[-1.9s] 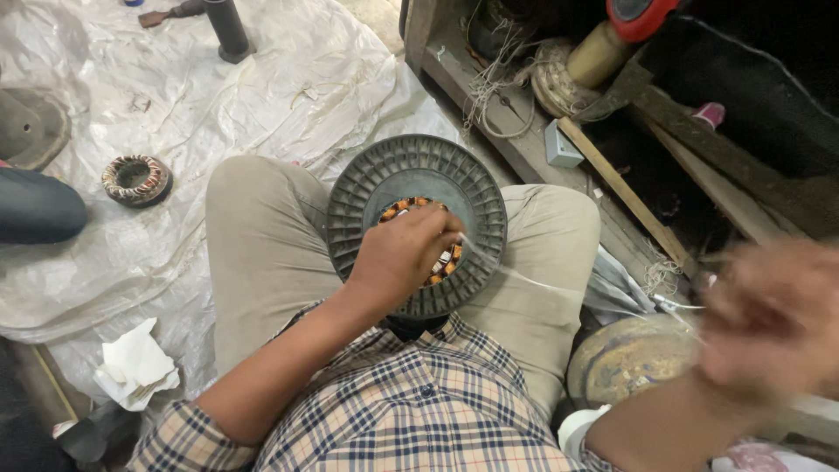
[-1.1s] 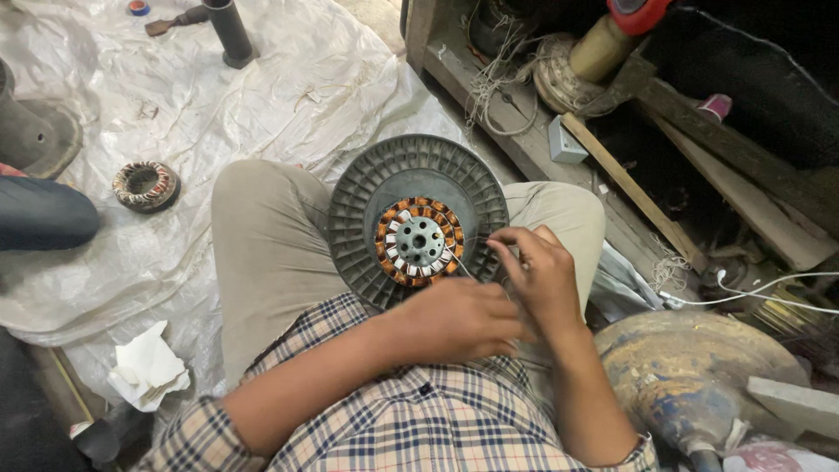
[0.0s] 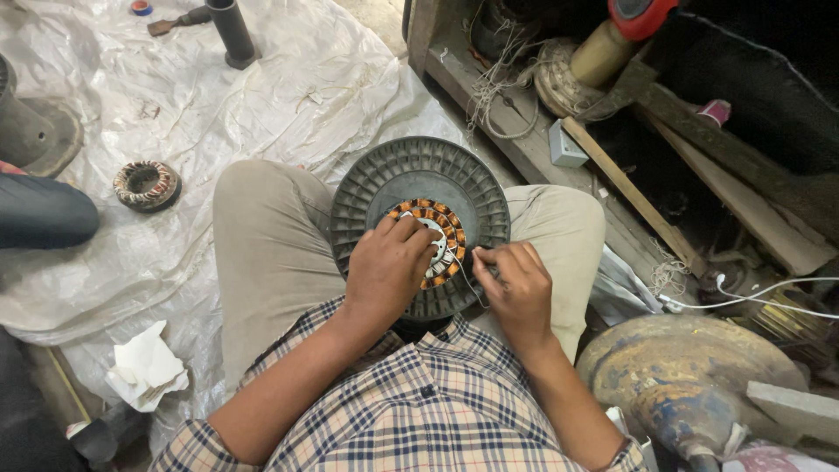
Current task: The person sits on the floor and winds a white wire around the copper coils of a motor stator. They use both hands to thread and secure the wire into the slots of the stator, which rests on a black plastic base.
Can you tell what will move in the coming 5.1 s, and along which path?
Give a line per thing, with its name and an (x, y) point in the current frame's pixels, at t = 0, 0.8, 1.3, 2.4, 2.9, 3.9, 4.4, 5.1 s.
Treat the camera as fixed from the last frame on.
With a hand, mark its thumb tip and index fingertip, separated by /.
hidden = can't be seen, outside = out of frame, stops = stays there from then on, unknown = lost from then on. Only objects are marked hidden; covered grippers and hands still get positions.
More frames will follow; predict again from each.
thin white wire: (464, 274) (462, 270) (438, 249) (477, 251) (475, 252) (474, 255) (472, 253) (461, 251)
left hand: (433, 249)/(436, 236) (436, 251)/(436, 243) (370, 202)/(367, 204) (461, 246)/(453, 238) (440, 250)/(434, 244) (434, 253)/(441, 237) stops
right hand: (476, 257)/(486, 256) (461, 257)/(461, 246) (448, 288)/(443, 260) (486, 261)/(495, 241) (503, 261)/(503, 248) (495, 256)/(491, 244) (489, 253)/(489, 241) (468, 258)/(472, 245)

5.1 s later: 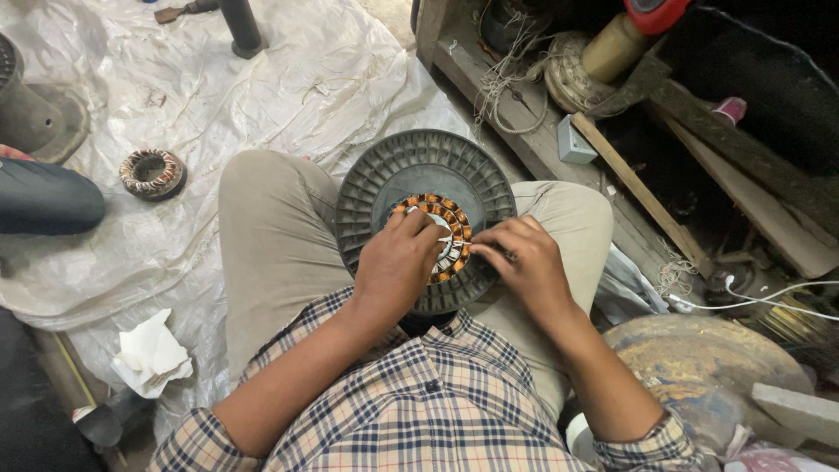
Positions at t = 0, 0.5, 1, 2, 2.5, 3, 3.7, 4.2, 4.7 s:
thin white wire: (467, 245) (460, 244) (534, 232) (481, 245) (473, 239) (473, 247) (483, 247) stops
left hand: (439, 246)/(444, 237) (426, 226)/(428, 213) (337, 171)/(335, 176) (463, 250)/(456, 225) (467, 264)/(468, 238) (464, 264)/(464, 245) (460, 264)/(466, 246) stops
right hand: (474, 253)/(478, 239) (464, 254)/(465, 209) (656, 278)/(634, 246) (504, 239)/(498, 234) (481, 248)/(484, 239) (479, 255)/(480, 251) (499, 240)/(502, 229) (499, 238)/(500, 227) (504, 240)/(483, 224)

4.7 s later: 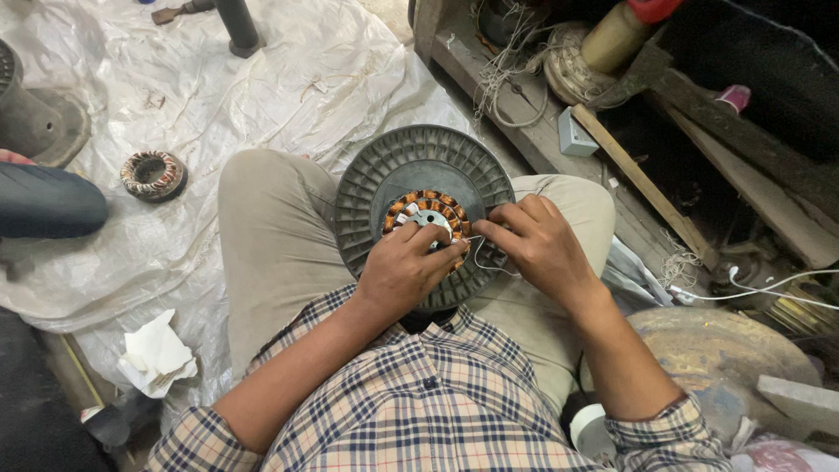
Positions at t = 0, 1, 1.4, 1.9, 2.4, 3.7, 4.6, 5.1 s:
thin white wire: (477, 250) (476, 251) (475, 253) (454, 241) (519, 254) (480, 264) (476, 265) (472, 261)
left hand: (453, 266)/(467, 245) (453, 266)/(466, 246) (455, 266)/(467, 244) (456, 269)/(457, 256) (459, 268)/(469, 246) (459, 271)/(460, 254) (451, 259)/(448, 236) (441, 248)/(451, 226)
right hand: (501, 240)/(480, 224) (491, 260)/(473, 234) (473, 248)/(465, 222) (450, 234)/(450, 222) (686, 212)/(652, 201) (491, 250)/(492, 241) (500, 264)/(471, 243) (484, 257)/(467, 234)

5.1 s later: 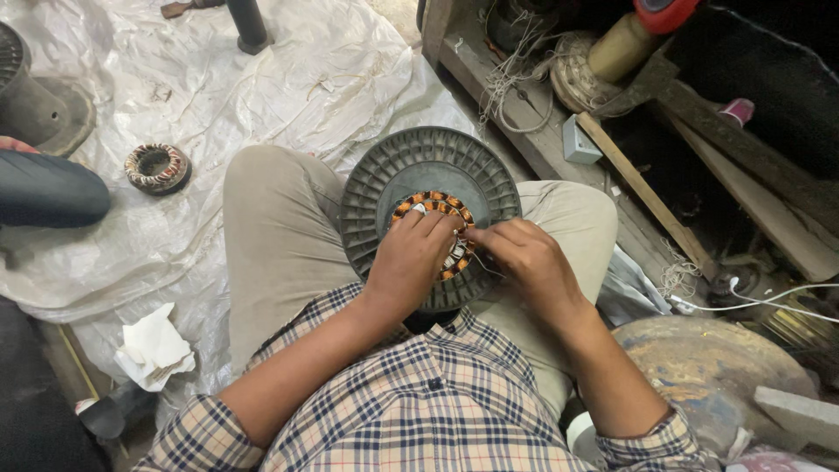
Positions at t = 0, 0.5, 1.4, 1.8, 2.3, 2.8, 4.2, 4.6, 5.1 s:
thin white wire: (476, 257) (484, 232) (494, 240) (481, 240) (488, 247) (492, 247) (486, 256) stops
left hand: (445, 243)/(456, 222) (368, 164)/(361, 162) (466, 228)/(452, 212) (458, 236)/(453, 214) (452, 254)/(466, 232) (452, 255)/(466, 236) (441, 249)/(456, 216) (444, 250)/(464, 223) (447, 247)/(467, 222)
right hand: (488, 254)/(472, 231) (514, 266)/(485, 214) (507, 254)/(518, 226) (507, 256)/(501, 240) (525, 249)/(504, 233) (534, 238)/(514, 230) (525, 252)/(508, 233) (520, 260)/(501, 239) (513, 253)/(494, 234)

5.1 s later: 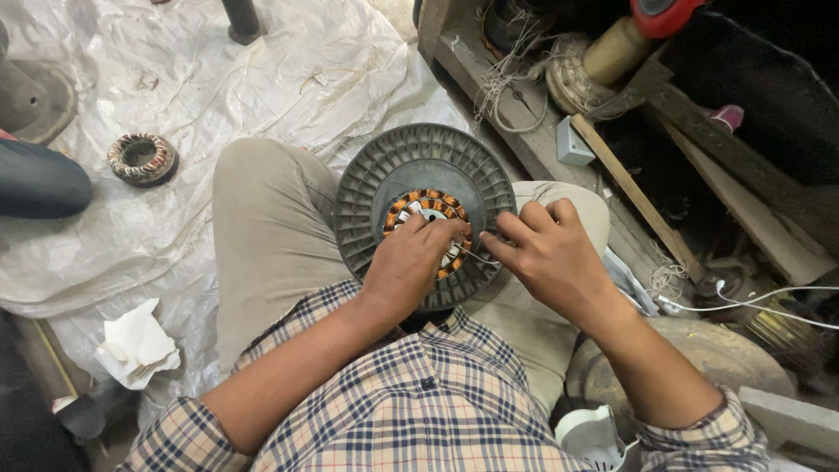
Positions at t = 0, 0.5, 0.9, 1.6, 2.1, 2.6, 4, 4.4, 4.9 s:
thin white wire: (477, 257) (475, 257) (473, 253) (520, 217) (503, 241) (484, 241) (476, 240) stops
left hand: (442, 249)/(463, 225) (425, 251)/(445, 221) (422, 248)/(436, 224) (387, 187)/(393, 178) (461, 229)/(452, 204) (470, 244)/(464, 220) (447, 245)/(461, 230) (445, 241)/(453, 219) (444, 240)/(453, 220)
right hand: (509, 256)/(490, 237) (483, 250)/(473, 222) (477, 243)/(474, 211) (589, 238)/(583, 216) (553, 242)/(560, 225) (500, 240)/(492, 235) (491, 235)/(482, 237) stops

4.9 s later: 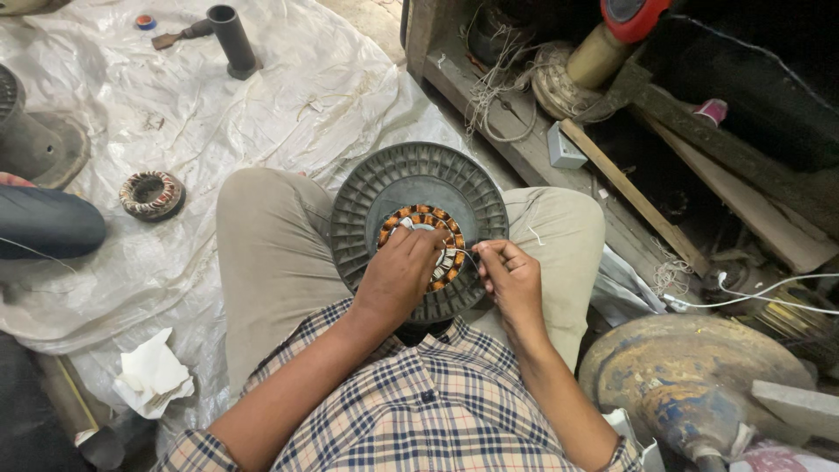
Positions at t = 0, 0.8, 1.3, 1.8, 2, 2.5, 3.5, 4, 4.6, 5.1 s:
thin white wire: (465, 253) (468, 253) (466, 254) (461, 254) (457, 256) (460, 228) (456, 250) (472, 249) stops
left hand: (436, 256)/(442, 237) (451, 263)/(456, 246) (440, 263)/(446, 245) (380, 217)/(375, 199) (330, 191)/(311, 175) (254, 160)/(233, 145) (445, 257)/(443, 245) (450, 264)/(445, 249) (445, 268)/(447, 253) (40, 198)/(137, 4)
right hand: (483, 249)/(475, 250) (479, 252)/(476, 247) (478, 251)/(476, 247) (482, 246)/(474, 252) (481, 249)/(469, 250) (519, 243)/(511, 252) (463, 272)/(472, 251) (471, 268)/(473, 255) stops

